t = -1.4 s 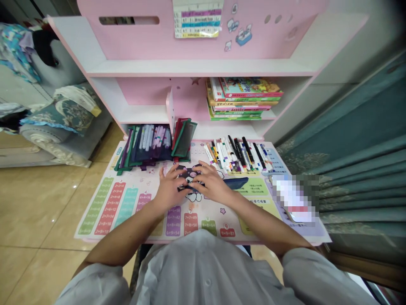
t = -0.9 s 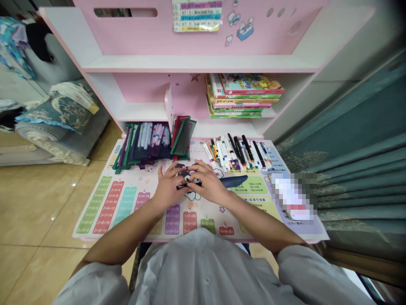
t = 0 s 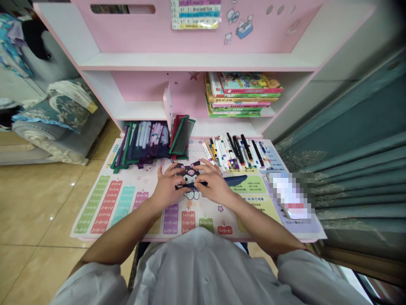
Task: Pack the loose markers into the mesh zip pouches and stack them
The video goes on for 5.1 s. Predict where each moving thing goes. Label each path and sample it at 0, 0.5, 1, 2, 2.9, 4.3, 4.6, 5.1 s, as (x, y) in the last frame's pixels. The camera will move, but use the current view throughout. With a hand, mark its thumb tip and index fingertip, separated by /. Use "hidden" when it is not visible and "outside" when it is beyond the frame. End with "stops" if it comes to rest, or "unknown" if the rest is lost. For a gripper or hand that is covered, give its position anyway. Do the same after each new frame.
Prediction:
navy mesh zip pouch: (214, 182) (213, 182) (212, 182) (209, 182) (208, 183) (206, 183) stops
left hand: (189, 189)/(184, 189) (187, 188)/(183, 188) (187, 188)/(183, 188) (187, 188)/(183, 187) (187, 188)/(183, 187) (184, 185)/(180, 185) (182, 184)/(178, 183) (181, 184)/(177, 184)
right hand: (196, 183)/(197, 189) (199, 182)/(200, 188) (201, 181)/(202, 187) (203, 181)/(204, 186) (206, 180)/(208, 184) (210, 178)/(212, 183) stops

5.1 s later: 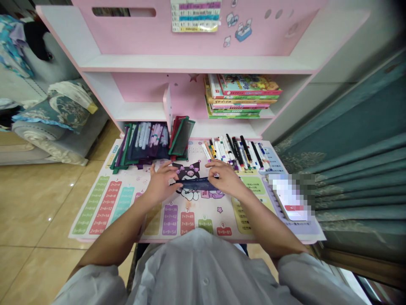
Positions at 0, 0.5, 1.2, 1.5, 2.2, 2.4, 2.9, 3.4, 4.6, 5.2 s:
right hand: (210, 177)/(213, 183) (212, 177)/(214, 182) (215, 176)/(217, 179) (216, 175)/(218, 179) (221, 173)/(223, 177) (223, 172)/(224, 177) (224, 172)/(227, 175) (227, 171)/(232, 174) (230, 170)/(234, 173) (233, 169)/(235, 172)

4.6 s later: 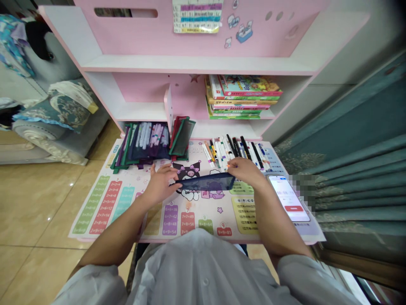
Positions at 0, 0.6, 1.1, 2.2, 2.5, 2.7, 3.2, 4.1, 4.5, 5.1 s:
navy mesh zip pouch: (206, 182) (206, 182) (202, 176) (199, 171) (198, 173) (192, 189) (190, 192) stops
left hand: (179, 185)/(176, 184) (179, 185)/(176, 184) (180, 187)/(176, 186) (187, 189)/(186, 193) (196, 196)/(187, 196) (195, 191)/(184, 192) (182, 183)/(180, 188) stops
right hand: (230, 170)/(235, 173) (233, 169)/(235, 172) (231, 163)/(234, 168) (201, 170)/(201, 173) (203, 176)/(205, 183) (199, 182)/(202, 189) (196, 183)/(198, 188) (221, 160)/(225, 160) (223, 161)/(227, 162) (221, 164)/(227, 161)

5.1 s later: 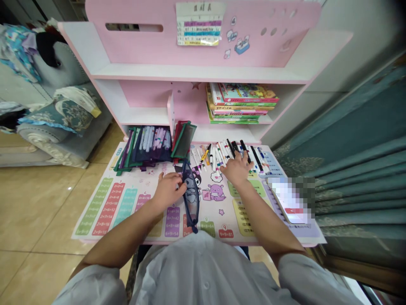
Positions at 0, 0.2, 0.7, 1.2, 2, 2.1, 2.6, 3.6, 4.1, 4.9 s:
white marker with purple band: hidden hidden hidden (223, 158) (217, 164) (206, 170) (188, 184) (187, 179) stops
yellow and black marker: (206, 153) (206, 153) (206, 153) (206, 153) (206, 153) (206, 153) (206, 153) (206, 153) (205, 153) (198, 165)
right hand: (222, 166)/(227, 164) (222, 167)/(227, 165) (220, 168)/(224, 168) (224, 169)/(227, 170) (220, 176)/(225, 183) (212, 185)/(218, 193) (193, 199)/(194, 202) (204, 158)/(208, 157) (205, 158)/(210, 157) (205, 177)/(208, 180)

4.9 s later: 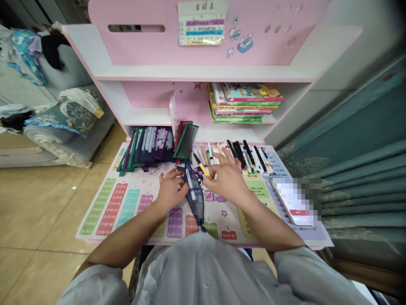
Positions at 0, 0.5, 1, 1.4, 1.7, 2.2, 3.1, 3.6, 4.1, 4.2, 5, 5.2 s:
yellow and black marker: (201, 166) (191, 182) (189, 181) (191, 186) stops
white marker with purple cap: (197, 156) (197, 156) (197, 156) (197, 156) (197, 157) (196, 160) (190, 180) (193, 184) (193, 184) (193, 184) hidden hidden
white marker with dark tip: hidden (202, 156) (202, 156) (202, 156) (202, 156) (202, 156) (202, 156) (202, 156) (202, 156) (202, 155) (196, 178) (191, 179)
right hand: (208, 177)/(211, 181) (193, 193)/(192, 188) (190, 192)/(191, 188) (201, 166)/(203, 162) (200, 166)/(202, 152) (202, 170)/(203, 171) (191, 190)/(192, 186) (202, 163)/(205, 148) (203, 164)/(205, 148) (203, 164)/(205, 148) (200, 187)/(200, 187) (194, 192)/(193, 187)

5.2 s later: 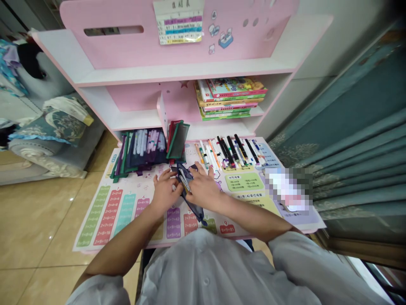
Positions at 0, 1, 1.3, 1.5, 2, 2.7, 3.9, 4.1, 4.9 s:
white marker with orange cap: (199, 154) (199, 154) (199, 154) (198, 152) (194, 160) (184, 180) (186, 185) stops
white marker with green cap: (204, 152) (204, 152) (204, 152) (204, 152) (204, 152) (204, 152) (200, 155) (191, 166) (190, 183)
right hand: (189, 192)/(188, 186) (200, 161)/(201, 151) (199, 160)/(199, 148) (198, 160)/(198, 149) (198, 169)/(200, 171) (187, 192)/(181, 176) (200, 163)/(203, 161) (195, 174)/(197, 177) (196, 162)/(199, 161)

